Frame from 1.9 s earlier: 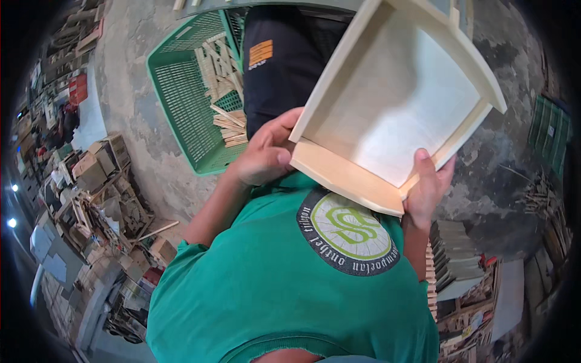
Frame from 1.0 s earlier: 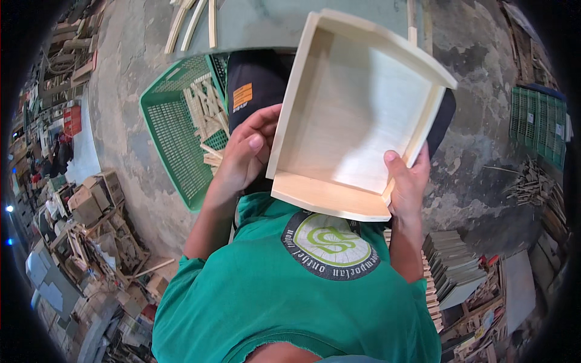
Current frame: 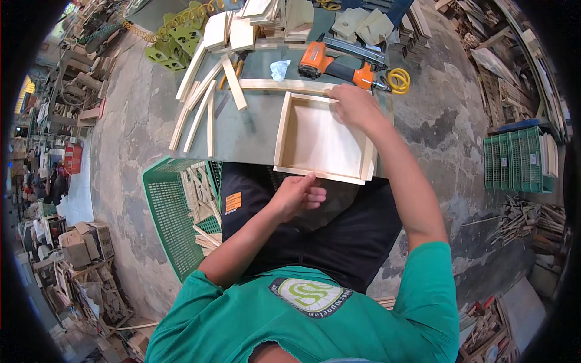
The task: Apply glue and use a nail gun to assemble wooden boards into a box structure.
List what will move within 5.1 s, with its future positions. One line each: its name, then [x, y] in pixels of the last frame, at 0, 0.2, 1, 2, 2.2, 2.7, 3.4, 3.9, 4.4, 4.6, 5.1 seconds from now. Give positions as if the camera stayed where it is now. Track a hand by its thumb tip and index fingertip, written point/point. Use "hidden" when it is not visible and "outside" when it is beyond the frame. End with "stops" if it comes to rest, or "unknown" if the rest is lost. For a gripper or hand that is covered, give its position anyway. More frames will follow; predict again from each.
light wooden box: [325, 138] [327, 138] [329, 129] [330, 130] [332, 130] [327, 126] [323, 126] [324, 126] [325, 130] [327, 129] [325, 124]
orange pneumatic nail gun: [340, 65] [340, 65] [340, 65] [340, 65] [340, 65] [340, 65] [340, 65] [340, 65] [340, 61] [345, 62] [417, 185]
left hand: [313, 176]/[320, 187] [285, 175]/[286, 173] [277, 132]/[279, 124] [325, 98]/[325, 89] [334, 111]/[337, 98] [346, 175]/[350, 166] [352, 173]/[353, 165] [351, 173]/[357, 164] [353, 178]/[365, 160] [353, 177]/[371, 154] [354, 169]/[371, 146]
right hand: [341, 105]/[335, 97] [371, 145]/[381, 127] [353, 180]/[371, 155] [358, 182]/[375, 159] [358, 181]/[374, 160] [360, 179]/[372, 162] [364, 177]/[368, 171] [390, 149]/[390, 143] [338, 80]/[330, 54] [345, 77]/[337, 50] [402, 200]/[416, 166]

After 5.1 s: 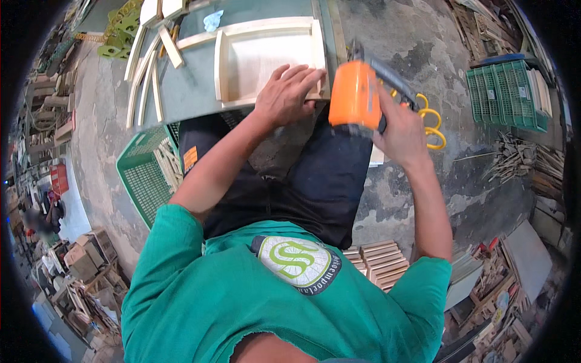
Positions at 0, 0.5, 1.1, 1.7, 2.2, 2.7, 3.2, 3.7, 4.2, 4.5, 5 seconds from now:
light wooden box: [269, 62] [270, 58] [269, 59] [267, 59] [267, 59] [264, 63] [281, 63] [288, 66] [292, 63] stops
orange pneumatic nail gun: [377, 98] [352, 138] [351, 139] [349, 139] [349, 140] [367, 105] outside [286, 0] [291, 2] stops
left hand: [309, 100]/[321, 72] [312, 95]/[322, 67] [311, 95]/[320, 67] [309, 95]/[319, 67] [311, 96]/[319, 68] [312, 99]/[314, 69] [236, 130]/[230, 124] [243, 114]/[238, 108] [245, 112]/[242, 108] [244, 112]/[242, 109] [241, 110]/[238, 104]
right hand: [366, 122]/[373, 79] [357, 150]/[343, 130] [355, 148]/[342, 131] [354, 149]/[342, 130] [352, 149]/[341, 131] [365, 128]/[361, 89] [294, 13]/outside [272, 27]/[275, 14] [244, 94]/[246, 89] stops

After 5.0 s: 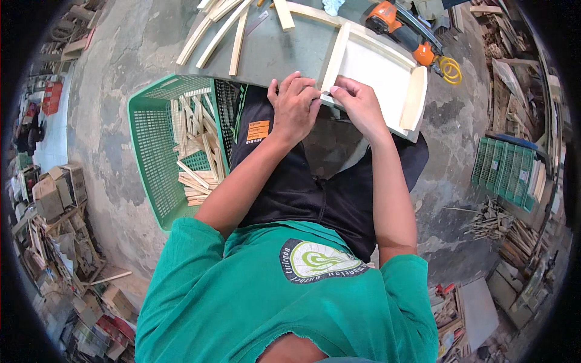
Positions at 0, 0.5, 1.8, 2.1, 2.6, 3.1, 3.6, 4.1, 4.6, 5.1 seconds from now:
orange pneumatic nail gun: [406, 34] [406, 34] [406, 34] [406, 34] [402, 28] [432, 63] [346, 156] [339, 145] stops
left hand: [317, 103]/[318, 97] [314, 100]/[315, 96] [313, 97]/[320, 74] [312, 100]/[333, 69] [308, 102]/[329, 71] [309, 103]/[331, 71] [314, 95]/[335, 64] stops
right hand: [332, 89]/[329, 84] [330, 87]/[329, 83] [330, 86]/[328, 83] [330, 88]/[329, 82] [399, 43]/[403, 19] [425, 82]/[432, 48] [346, 178]/[344, 145] [342, 166]/[335, 135] stops

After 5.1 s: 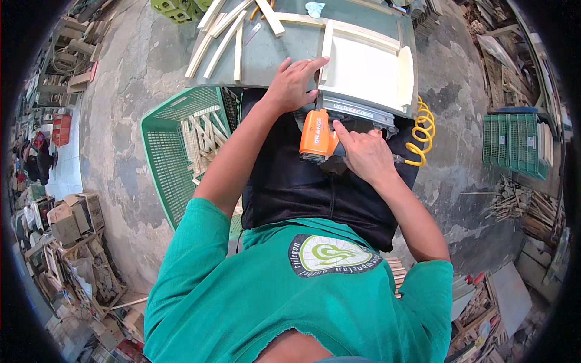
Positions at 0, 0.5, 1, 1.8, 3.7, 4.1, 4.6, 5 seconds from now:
light wooden box: [366, 66] [366, 66] [356, 59] [360, 48] [417, 51] [391, 35] [355, 49] [355, 48]
orange pneumatic nail gun: [343, 132] [345, 133] [411, 78] [375, 5] [387, 12] stops
straight wooden strip: [271, 16] [271, 16] [271, 16] [271, 16] [312, 60] [347, 80] [335, 80] [337, 80]
left hand: [315, 91]/[326, 59] [315, 91]/[326, 58] [313, 93]/[324, 60] [315, 90]/[314, 60] [296, 80]/[288, 71] [322, 87]/[319, 79] [299, 88]/[291, 74] [302, 81]/[294, 77]
right hand: [350, 154]/[338, 123] [349, 146]/[339, 125] [409, 116]/[412, 70] [384, 33]/[384, 10] [449, 92]/[448, 89] [418, 75]/[427, 73] [385, 78]/[395, 74] [377, 84]/[383, 91]

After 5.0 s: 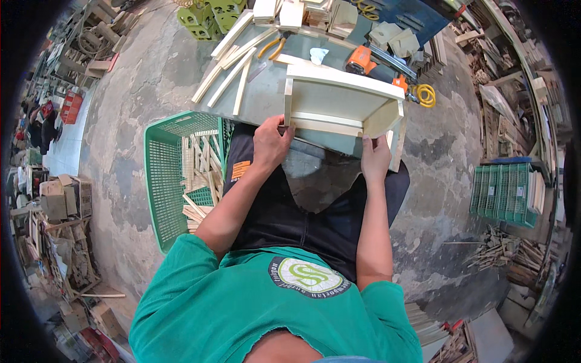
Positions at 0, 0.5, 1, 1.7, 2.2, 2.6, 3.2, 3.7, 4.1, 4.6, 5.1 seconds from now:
small blue-white glue pouch: [318, 55] [318, 55] [318, 55] [319, 60] [292, 99] [356, 178] [372, 174] [354, 106] [350, 94] [327, 102] [324, 100]
left hand: [294, 125]/[288, 119] [288, 123]/[284, 119] [273, 122]/[273, 119] [318, 66]/[317, 60] [277, 112]/[285, 106] [329, 198]/[328, 185] [234, 142]/[231, 138] [225, 131]/[223, 132] stops
right hand: [366, 134]/[371, 141] [361, 145]/[364, 149] [359, 161]/[363, 160] [324, 192]/[329, 183] [328, 171]/[325, 145] [373, 163]/[360, 153] [385, 160]/[372, 147] [343, 94]/[344, 91] [329, 82]/[333, 82] [307, 99]/[311, 92] [304, 95]/[308, 89]

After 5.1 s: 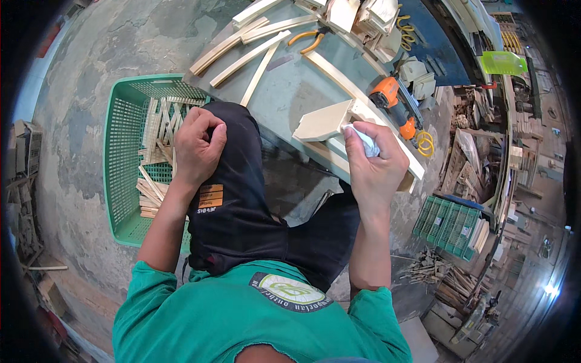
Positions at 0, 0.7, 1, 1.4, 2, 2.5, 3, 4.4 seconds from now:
small blue-white glue pouch: [364, 142] [431, 191] [419, 204] [413, 199] [411, 209] [279, 146] [265, 77] hidden
slightly curved wooden strip: [249, 57] [249, 57] [249, 57] [249, 57] [249, 57] [249, 57] [254, 50] [415, 165]
left hand: [222, 124]/[219, 126] [218, 124]/[217, 127] [215, 120]/[213, 124] [215, 120]/[212, 124] [214, 121]/[212, 125] [285, 155]/[284, 150] [253, 60]/[241, 56] [355, 97]/[353, 82]
right hand: [348, 130]/[356, 126] [422, 177]/[428, 175] [415, 195]/[419, 194] [411, 192]/[415, 191] [405, 201]/[408, 200] [306, 196]/[316, 183] [296, 225]/[298, 219] [426, 182]/[425, 175]

